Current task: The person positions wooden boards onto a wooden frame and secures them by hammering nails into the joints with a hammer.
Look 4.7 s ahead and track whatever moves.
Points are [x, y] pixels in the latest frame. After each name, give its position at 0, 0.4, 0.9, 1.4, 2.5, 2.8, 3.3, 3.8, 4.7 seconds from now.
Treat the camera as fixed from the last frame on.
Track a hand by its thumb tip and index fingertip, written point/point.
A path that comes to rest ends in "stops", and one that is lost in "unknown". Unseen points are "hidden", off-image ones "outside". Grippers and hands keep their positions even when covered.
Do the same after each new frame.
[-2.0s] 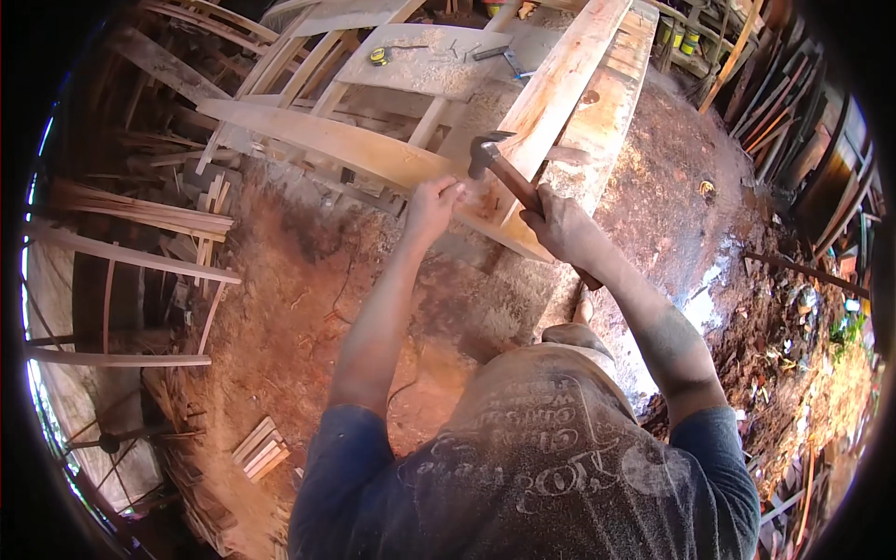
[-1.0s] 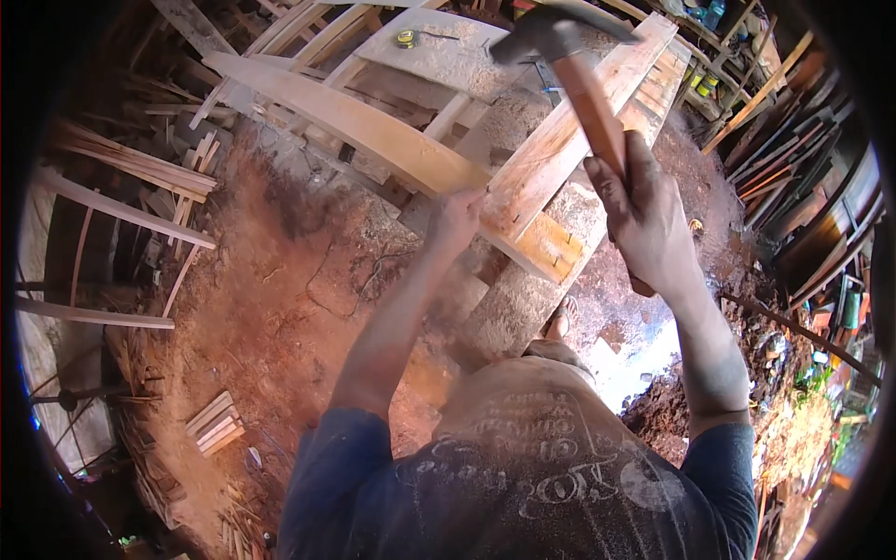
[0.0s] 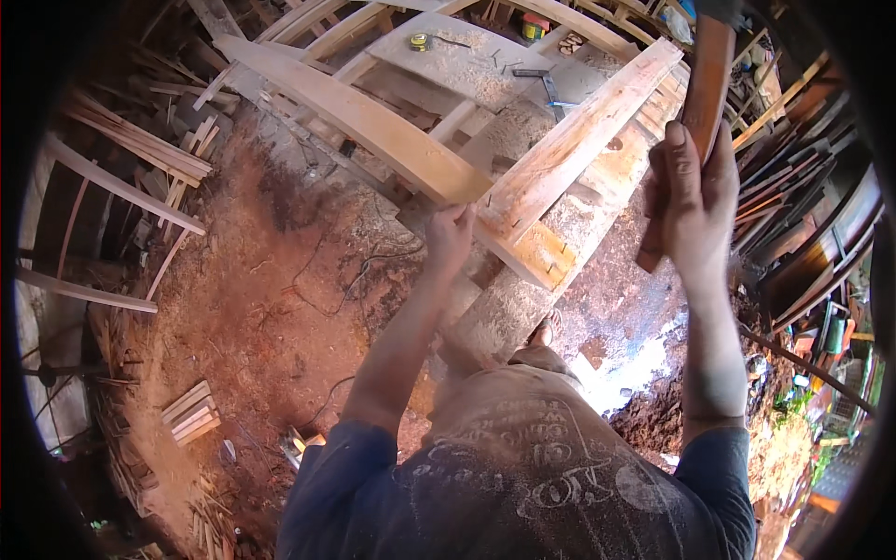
claw hammer with wooden handle: [704, 91] [594, 219] [570, 72] [533, 82] [539, 83] stops
short thick mitred board: [585, 133] [585, 133] [619, 74] [632, 79] [623, 62] [649, 25] [750, 59] [771, 33] [647, 49]
long pale mitred board: [357, 112] [357, 112] [357, 112] [354, 100] [352, 167] [347, 160] [339, 149] stops
long pale mitred board: [574, 21] [574, 21] [574, 21] [574, 21] [574, 21] [574, 21] [574, 21] [574, 21] outside
short dark wood strip: hidden hidden hidden hidden [547, 188] [547, 188] [539, 147] [509, 115] [509, 115]
left hand: [471, 208]/[469, 206] [481, 200]/[482, 203] [472, 229]/[491, 245] [472, 232]/[483, 250] [451, 197]/[411, 204] [435, 203]/[389, 199] [533, 134]/[499, 143] [711, 115]/[679, 94] [681, 186]/[670, 188]
right hand: [669, 127]/[662, 142] [594, 243]/[602, 248] [586, 86]/[585, 80] [571, 116]/[569, 119] [651, 68]/[663, 89] [689, 42]/[673, 48] [772, 47]/[746, 37] [707, 45]/[664, 36] [639, 56]/[620, 43]

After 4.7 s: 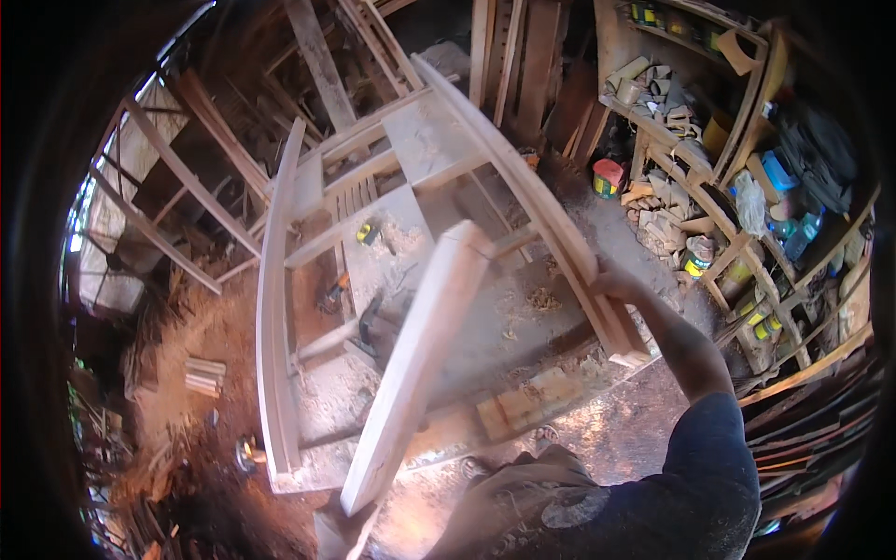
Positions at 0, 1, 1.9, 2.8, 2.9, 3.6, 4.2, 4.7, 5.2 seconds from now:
claw hammer with wooden handle: [370, 322] [370, 322] [370, 322] [454, 313] [509, 316] [694, 399] [692, 366] [699, 359] [697, 359]
short thick mitred board: [417, 357] [426, 465] [437, 454] [471, 443] [480, 435] [540, 408] [543, 400] stops
long pale mitred board: [539, 203] [485, 220] stops
left hand: [371, 503]/[347, 496] [450, 474]/[445, 451] [425, 470]/[418, 452] [438, 471]/[428, 454] [436, 464]/[425, 444] [612, 393]/[630, 362] [625, 383]/[655, 350] [622, 385]/[653, 355] [630, 384]/[662, 360]
right hand: [588, 293]/[584, 262] [602, 415]/[581, 403] [511, 409]/[514, 391] [465, 363]/[472, 349] [511, 354]/[517, 340] [689, 412]/[692, 414] [686, 379]/[683, 384] [691, 365]/[694, 374] [688, 366]/[690, 374]

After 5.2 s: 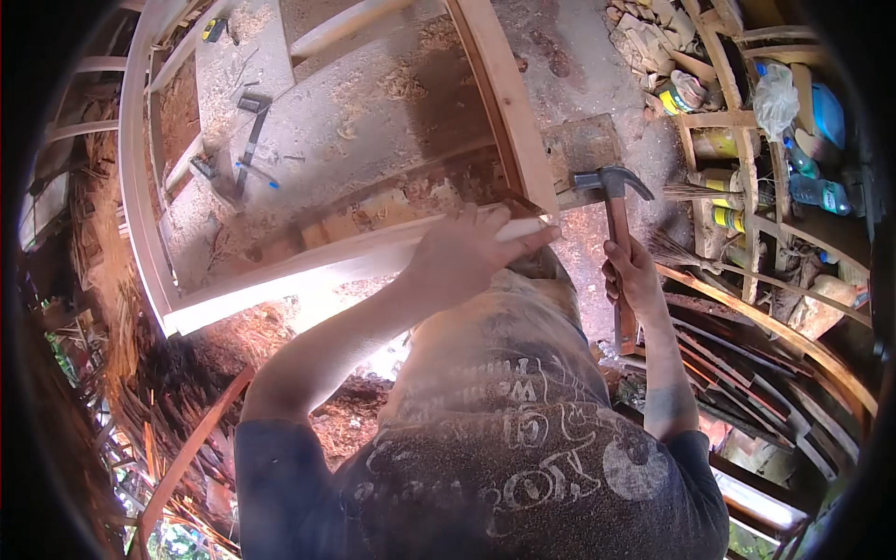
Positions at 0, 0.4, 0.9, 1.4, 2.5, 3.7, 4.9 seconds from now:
claw hammer with wooden handle: [620, 241] [620, 251] [621, 261] [601, 272] [623, 274] [615, 267] [606, 244]
short thick mitred board: [357, 262] [366, 251] [368, 243] [364, 246] [375, 240] [369, 238] [367, 239]
left hand: [495, 247]/[556, 231] [486, 245]/[544, 224] [485, 240]/[542, 210] [492, 240]/[539, 215] [481, 242]/[539, 214] [494, 248]/[538, 211] [483, 240]/[539, 207]
right hand: [605, 242]/[605, 252] [607, 253]/[607, 264] [607, 272]/[608, 281] [588, 284]/[586, 289] [644, 271]/[619, 254] [636, 279]/[611, 249] [625, 250]/[606, 227]

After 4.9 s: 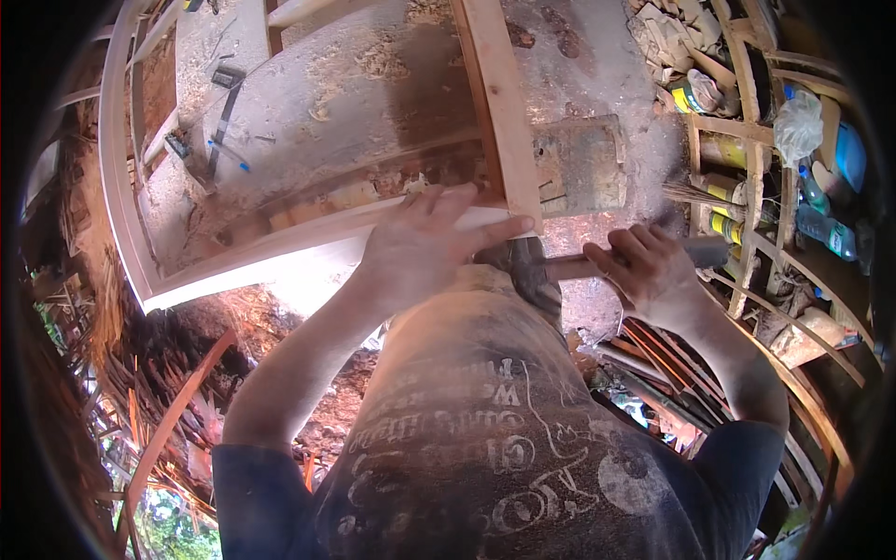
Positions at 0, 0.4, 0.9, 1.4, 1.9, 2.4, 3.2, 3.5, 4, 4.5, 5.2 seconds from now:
claw hammer with wooden handle: [595, 265] [594, 277] [652, 235] [751, 283] [612, 271] [618, 263] [652, 267] [628, 278] [601, 278] [583, 274] [587, 275]
short thick mitred board: [333, 241] [337, 238] [340, 237] [341, 236] [340, 238] [330, 238] [320, 242] [308, 248] [310, 246] [314, 245] [305, 251]
left hand: [460, 247]/[525, 218] [457, 251]/[527, 218] [479, 261]/[509, 221] [474, 259]/[509, 223] [461, 249]/[511, 219] [464, 254]/[504, 217] [465, 247]/[508, 214] [456, 246]/[494, 192] [405, 244]/[400, 213] [396, 254]/[397, 216] [422, 246]/[450, 200]
right hand: [615, 274]/[598, 247] [613, 292]/[608, 264] [661, 239]/[643, 236] [776, 266]/[766, 250] [690, 257]/[679, 262] [647, 284]/[646, 265] [684, 270]/[679, 260] [608, 313]/[615, 292] [589, 314]/[595, 293] [578, 310]/[589, 293] [563, 302]/[575, 291]

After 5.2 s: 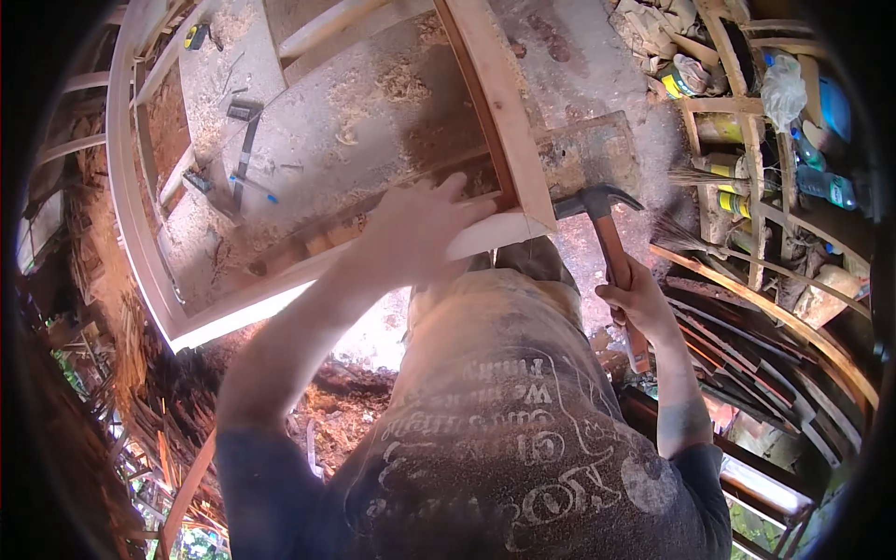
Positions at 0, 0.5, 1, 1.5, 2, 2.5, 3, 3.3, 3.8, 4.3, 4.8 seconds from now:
claw hammer with wooden handle: [616, 262] [654, 230] [707, 208] [739, 206] [703, 211] [581, 171] [592, 210] [586, 213] [677, 207] [621, 237] [663, 218]
short thick mitred board: [350, 269] [351, 257] [336, 266] [335, 262] [332, 272] [328, 273] [329, 278] [332, 275] [338, 273] [335, 269] [336, 266]
long pale mitred board: [497, 77] [479, 35] [468, 34] [471, 33] [471, 35] [474, 32] [471, 35] [475, 36] [480, 43] [473, 43] [466, 40]
left hand: [464, 252]/[485, 206] [472, 246]/[476, 201] [455, 245]/[463, 206] [458, 245]/[464, 207] [456, 243]/[461, 209] [457, 243]/[471, 212] stops
right hand: [598, 291]/[607, 279] [647, 264]/[648, 253] [696, 228]/[692, 219] [722, 222]/[718, 215] [690, 236]/[702, 222] [598, 213]/[610, 191] [614, 266]/[611, 237] [616, 267]/[622, 249] [661, 245]/[657, 219] [620, 247]/[607, 252] [675, 217]/[656, 234]

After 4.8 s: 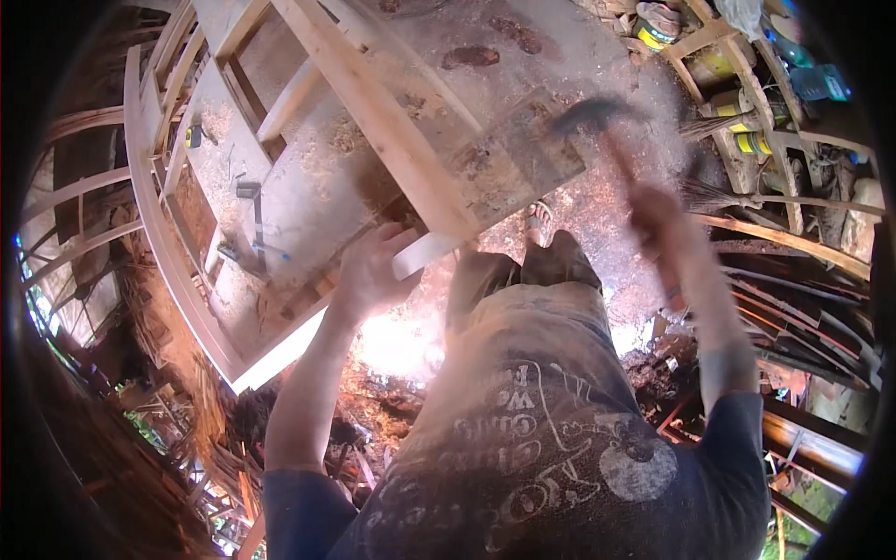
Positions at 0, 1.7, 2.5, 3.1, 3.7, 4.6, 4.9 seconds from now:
claw hammer with wooden handle: [630, 182] [557, 344] [379, 321] [471, 392] [466, 401] [476, 416] [471, 381]
short thick mitred board: [329, 304] [354, 292] stops
long pale mitred board: [357, 95] [323, 65] [319, 44] [317, 71] [310, 72] [300, 64] [294, 64]
left hand: [416, 266]/[422, 233] [386, 150]/[417, 119] [398, 130]/[424, 115] [397, 148]/[410, 118] [394, 137]/[402, 105] [396, 135]/[402, 106] [390, 130]/[398, 96]
right hand: [640, 177]/[631, 202] [523, 378]/[560, 355] [370, 356]/[399, 351] [481, 390]/[469, 374] [492, 409]/[474, 389] [494, 416]/[488, 390] [486, 374]/[474, 371]

